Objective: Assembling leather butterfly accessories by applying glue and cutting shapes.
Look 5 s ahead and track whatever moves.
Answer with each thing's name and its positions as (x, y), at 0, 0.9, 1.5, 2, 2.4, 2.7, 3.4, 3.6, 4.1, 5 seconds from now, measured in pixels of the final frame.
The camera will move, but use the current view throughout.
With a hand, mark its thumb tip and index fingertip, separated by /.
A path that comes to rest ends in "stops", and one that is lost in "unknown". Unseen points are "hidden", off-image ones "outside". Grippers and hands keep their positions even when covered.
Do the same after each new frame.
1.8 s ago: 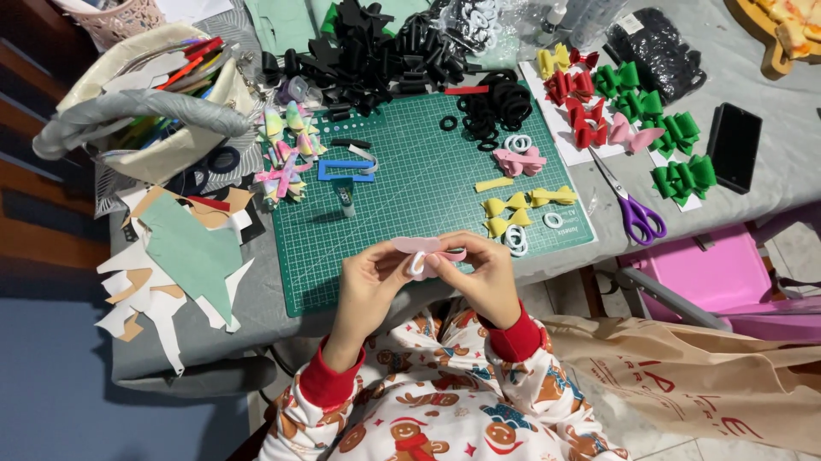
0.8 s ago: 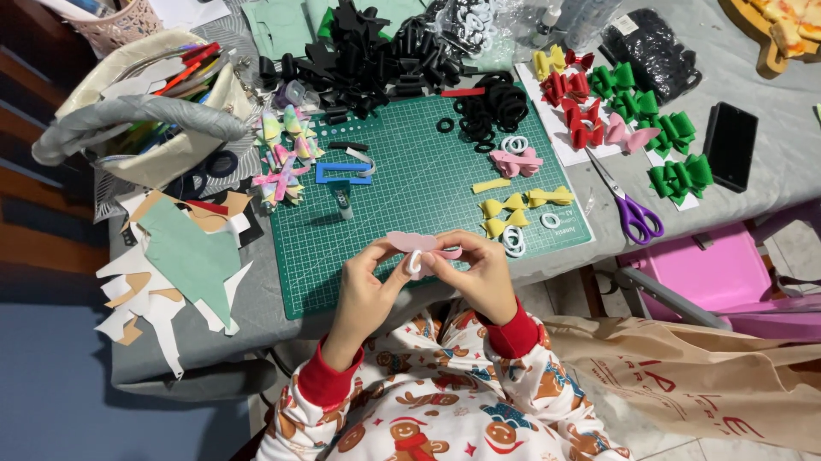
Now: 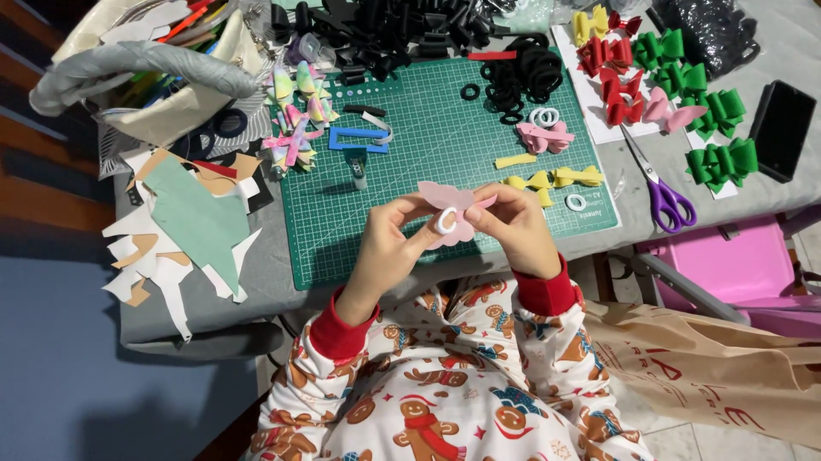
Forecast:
pink leather butterfly bow with white hair tie: (449, 211) (454, 216) (472, 256) (469, 275) (467, 288) (464, 289) (475, 302) (470, 272) (462, 218) (478, 222)
left hand: (448, 220)/(450, 202) (450, 224)/(441, 209) (464, 254)/(459, 244) (466, 274)/(465, 258) (459, 289)/(465, 291) (456, 291)/(445, 300) (470, 296)/(471, 298) (463, 254)/(459, 249) (452, 225)/(443, 211) (462, 234)/(456, 227)
right hand: (470, 212)/(469, 209) (482, 222)/(473, 212) (484, 249)/(486, 239) (479, 266)/(480, 253) (471, 275)/(480, 270) (473, 279)/(480, 278) (492, 289)/(498, 284) (483, 255)/(499, 246) (471, 224)/(497, 196) (480, 229)/(514, 201)

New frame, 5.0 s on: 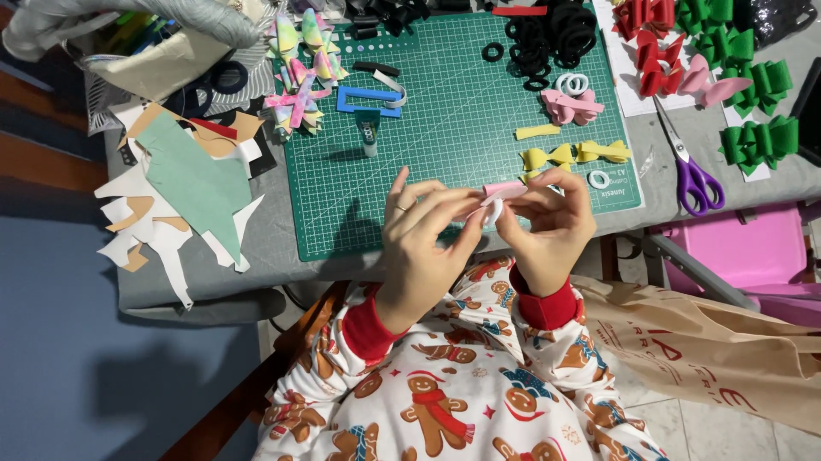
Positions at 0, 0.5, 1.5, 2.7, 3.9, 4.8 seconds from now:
pink leather butterfly bow with white hair tie: (499, 199) (501, 197) (502, 184) (492, 188) (470, 186) (465, 204)
left hand: (482, 210)/(476, 203) (486, 218)/(482, 210) (512, 261)/(490, 190) (478, 189)/(484, 175) (468, 194)/(474, 180) (471, 205)/(483, 187)
right hand: (499, 206)/(538, 177) (498, 202)/(541, 184) (500, 209)/(539, 183) (499, 198)/(536, 178) (489, 186)/(522, 178) (489, 202)/(509, 176)

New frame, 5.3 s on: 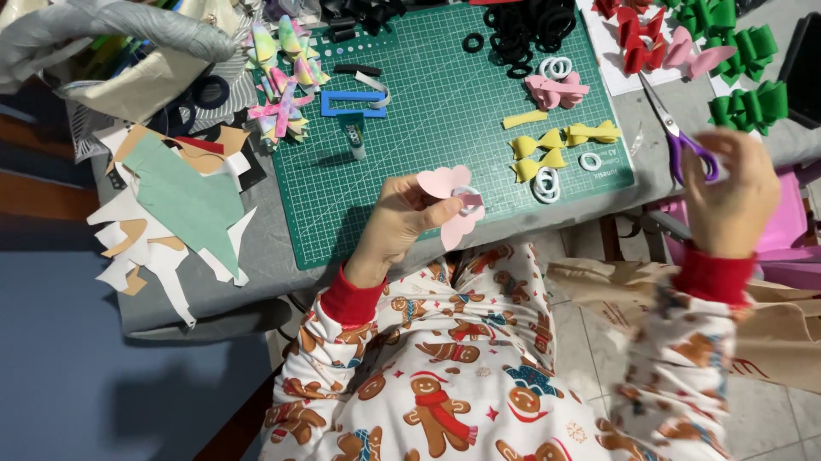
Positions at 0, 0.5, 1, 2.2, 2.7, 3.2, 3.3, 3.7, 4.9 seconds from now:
pink leather butterfly bow with white hair tie: (454, 202) (463, 206) (460, 202) (465, 202) (466, 198) (465, 197) (463, 196) (445, 200) (449, 224)
purple-handled scissors: (675, 134) (674, 140) (650, 245) (490, 252) (486, 248) (486, 246) (485, 245) (539, 240) (682, 164)
small pink leather offcut: hidden hidden hidden (489, 198) (488, 194) (477, 184) stops
left hand: (455, 204)/(464, 179) (463, 209)/(473, 186) (462, 203)/(470, 179) (467, 207)/(474, 197) (467, 203)/(473, 191) (466, 199)/(472, 190) (466, 199)/(471, 188) (444, 201)/(451, 187) (451, 236)/(453, 217)
right hand: (693, 155)/(709, 147) (703, 177)/(713, 160) (679, 219)/(652, 221) (470, 295)/(490, 266) (463, 288)/(482, 263) (462, 282)/(485, 267) (461, 280)/(485, 266) (527, 253)/(524, 249) (471, 223)/(476, 211)

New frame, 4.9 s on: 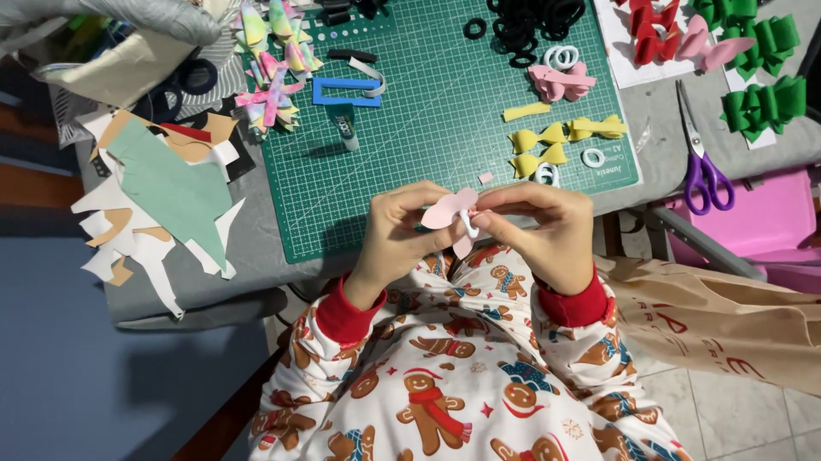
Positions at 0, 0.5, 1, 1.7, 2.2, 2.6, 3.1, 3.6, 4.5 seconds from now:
pink leather butterfly bow with white hair tie: (457, 218) (460, 211) (469, 201) (464, 209) (459, 215) (456, 217) (413, 221) (405, 221) (371, 232)
left hand: (459, 231)/(461, 210) (456, 213)/(457, 200) (470, 203)/(478, 184) (466, 219)/(474, 203) (463, 226)/(467, 206) (463, 227)/(466, 201) (422, 219)/(418, 207) (411, 219)/(408, 206) (376, 231)/(364, 216)
right hand: (480, 217)/(485, 205) (481, 210)/(484, 198) (487, 201)/(495, 191) (481, 209)/(493, 192) (477, 215)/(494, 196) (476, 224)/(485, 206) (496, 206)/(499, 170) (466, 232)/(460, 213) (370, 135)/(376, 88)

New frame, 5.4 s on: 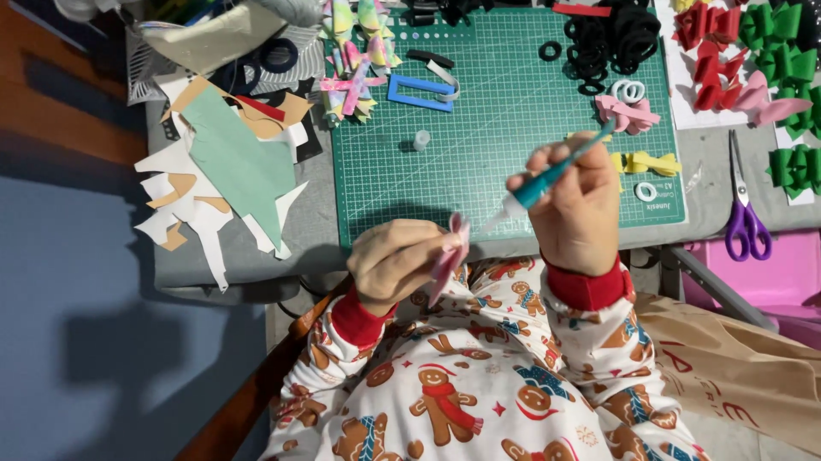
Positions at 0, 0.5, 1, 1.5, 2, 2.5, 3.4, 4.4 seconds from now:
pink leather butterfly bow with white hair tie: (450, 254) (475, 278) (485, 286) (491, 288) (492, 288) stops
teal glue tube: (544, 182) (546, 215) (555, 220) (564, 228) (566, 227) (567, 227) (578, 237) (579, 233)
left hand: (461, 257)/(448, 235) (484, 276)/(481, 254) (486, 279)/(492, 265) (491, 284)/(499, 267) (491, 282)/(501, 268) (493, 287)/(501, 271) stops
right hand: (569, 175)/(563, 157) (580, 193)/(556, 196) (577, 206)/(558, 205) (585, 218)/(569, 211) (588, 217)/(570, 211) (590, 215)/(571, 210) (601, 225)/(578, 222) (604, 220)/(581, 216)

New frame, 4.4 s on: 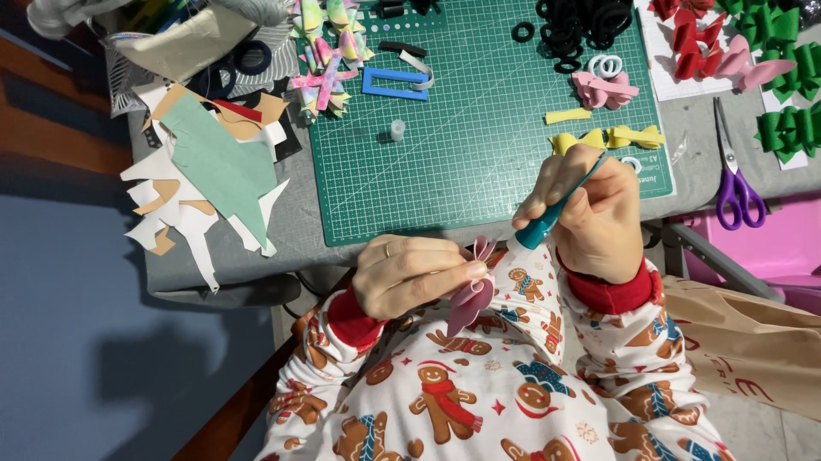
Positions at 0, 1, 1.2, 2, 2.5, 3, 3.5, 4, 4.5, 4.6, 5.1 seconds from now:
pink leather butterfly bow with white hair tie: (473, 283) (368, 213) (375, 211) (391, 208) (405, 205) (413, 210) (419, 219) (430, 212) (443, 178) (444, 175) (439, 169)
teal glue tube: (549, 216) (402, 102) (390, 108) stops
left hand: (475, 280)/(478, 264) (369, 213)/(374, 203) (376, 213)/(382, 202) (397, 211)/(405, 202) (415, 214)/(423, 201) (421, 220)/(428, 205) (434, 232)/(434, 218) (443, 216)/(449, 212) (451, 188)/(461, 182) (451, 186)/(462, 179) (443, 178)/(453, 171)
right hand: (576, 202)/(557, 199) (416, 104)/(415, 86) (400, 115)/(401, 98) (430, 127)/(444, 88) (428, 217)/(439, 191) (437, 217)/(450, 202) (444, 233)/(468, 224) (448, 230)/(486, 234) (466, 211)/(498, 190) (470, 205)/(497, 179) (449, 203)/(469, 174)

